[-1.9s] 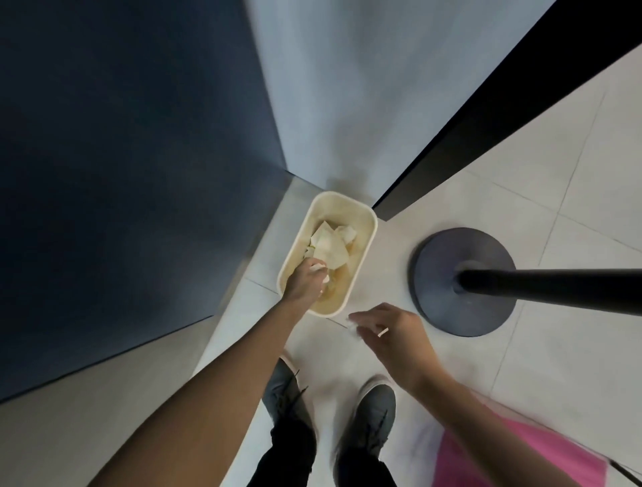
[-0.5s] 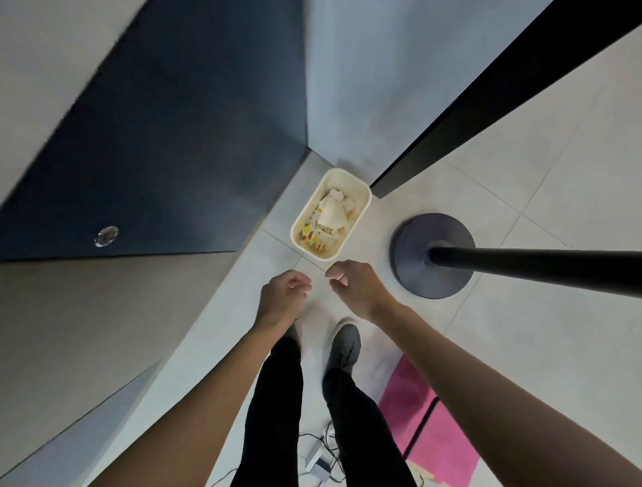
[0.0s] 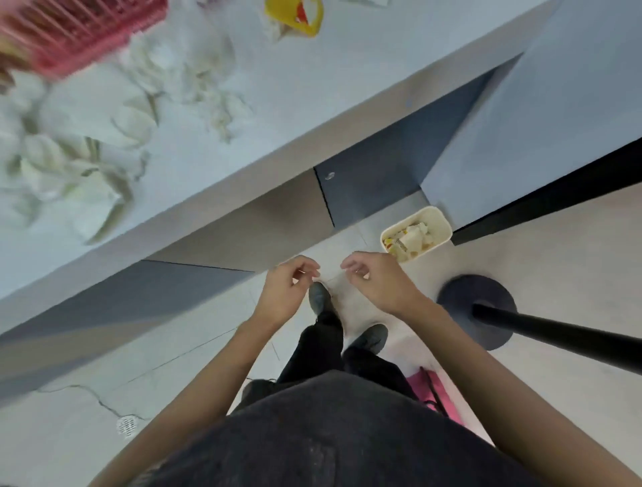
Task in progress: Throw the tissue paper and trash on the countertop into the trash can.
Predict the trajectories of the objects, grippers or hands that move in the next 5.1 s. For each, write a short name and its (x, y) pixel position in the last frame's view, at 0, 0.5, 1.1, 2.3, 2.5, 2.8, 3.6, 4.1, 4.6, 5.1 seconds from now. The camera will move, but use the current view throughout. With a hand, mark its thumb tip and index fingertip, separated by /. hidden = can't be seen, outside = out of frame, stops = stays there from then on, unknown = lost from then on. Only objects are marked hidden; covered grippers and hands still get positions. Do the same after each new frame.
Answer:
flat white paper napkin: hidden outside outside outside outside outside outside (230, 191) (376, 246) (402, 236)
small crumpled white tissue: (15, 208) (15, 208) (15, 208) outside outside outside outside (301, 209) hidden hidden
left hand: (306, 276)/(320, 273) (110, 300)/(120, 291) outside outside outside outside outside (203, 202)/(202, 186) (365, 247)/(366, 236) (394, 234)/(395, 229)
right hand: (349, 273)/(342, 268) (161, 280)/(152, 281) outside outside outside outside outside (266, 194)/(276, 227) (412, 273)/(399, 277) (409, 263)/(403, 258)

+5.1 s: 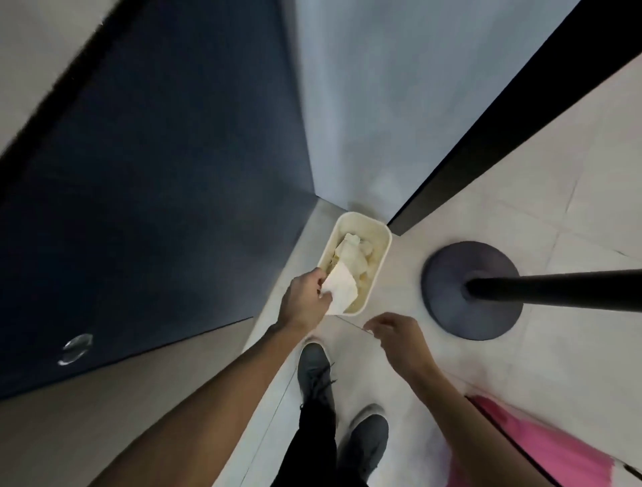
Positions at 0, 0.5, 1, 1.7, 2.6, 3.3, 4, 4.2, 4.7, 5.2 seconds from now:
flat white paper napkin: (340, 287) (348, 284) (351, 263) (351, 263) (351, 263) (351, 263) hidden hidden hidden hidden
left hand: (327, 294)/(325, 286) (337, 274)/(351, 270) (343, 283)/(352, 271) (340, 277)/(351, 271) unknown
right hand: (376, 329)/(363, 330) (370, 281)/(364, 281) (360, 250)/(358, 251) (371, 271)/(366, 254) unknown

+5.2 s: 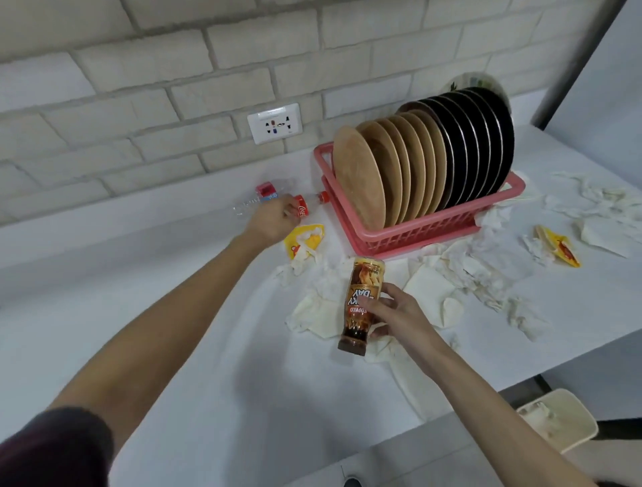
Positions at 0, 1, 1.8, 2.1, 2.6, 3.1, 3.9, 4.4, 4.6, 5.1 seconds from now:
brown coffee bottle: (361, 304) (382, 305) outside outside outside (599, 468) (579, 436) (539, 423) (529, 422) (529, 422)
Coca-Cola bottle with red cap: (293, 208) (278, 253) (583, 369) outside outside (572, 435) (547, 433) (548, 435) stops
left hand: (295, 221)/(296, 213) (281, 257)/(274, 243) (622, 377)/(610, 358) outside outside (585, 443)/(572, 427) (553, 443)/(547, 439) (535, 397)/(534, 400) (532, 402)/(531, 399) (532, 405)/(537, 403)
right hand: (358, 299)/(361, 287) (381, 294)/(384, 284) outside outside outside (612, 464)/(612, 463) (588, 432)/(604, 432) (546, 416)/(558, 419) (550, 420)/(557, 422) (575, 444)/(588, 438)

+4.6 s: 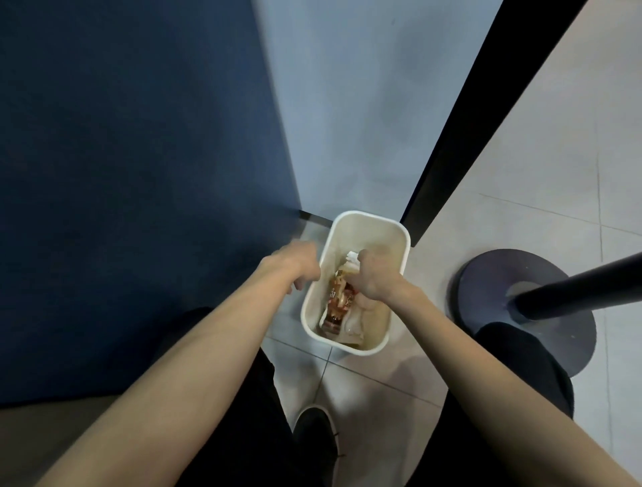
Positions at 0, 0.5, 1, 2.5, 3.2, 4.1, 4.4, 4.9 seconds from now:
left hand: (310, 273)/(309, 268) (314, 277)/(321, 264) (331, 275)/(333, 245) unknown
right hand: (347, 274)/(360, 267) (391, 281)/(400, 253) (387, 289)/(385, 245) unknown

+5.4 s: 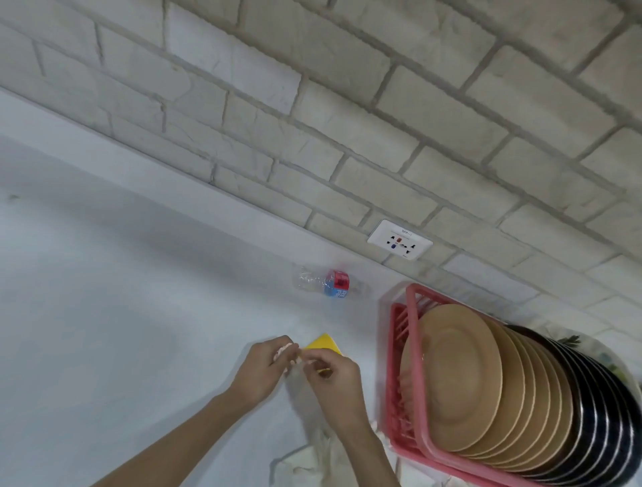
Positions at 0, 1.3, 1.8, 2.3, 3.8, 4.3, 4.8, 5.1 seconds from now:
yellow snack wrapper: (323, 350) (332, 364) outside outside outside outside outside outside
crumpled white tissue scrap: (285, 350) hidden outside outside outside stops
left hand: (297, 343)/(293, 365) (289, 330)/(296, 358) outside outside outside outside outside outside
right hand: (307, 370)/(295, 359) (343, 390)/(354, 337) outside outside outside outside outside outside

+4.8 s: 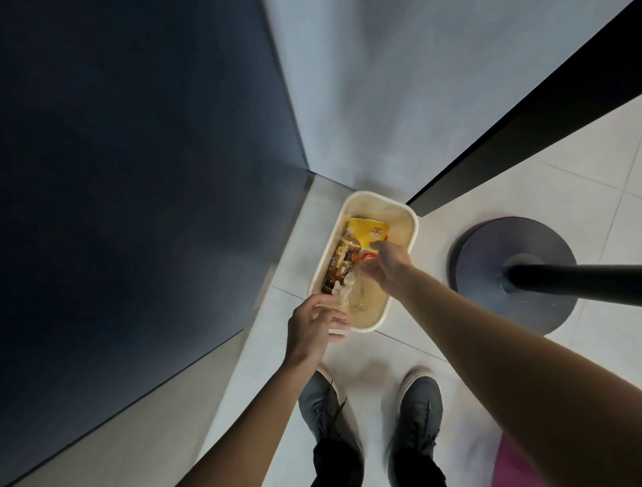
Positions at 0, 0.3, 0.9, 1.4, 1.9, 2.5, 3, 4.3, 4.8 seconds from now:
left hand: (330, 315)/(338, 303) (324, 360)/(338, 351) unknown
right hand: (371, 251)/(368, 250) (387, 317)/(370, 317) unknown

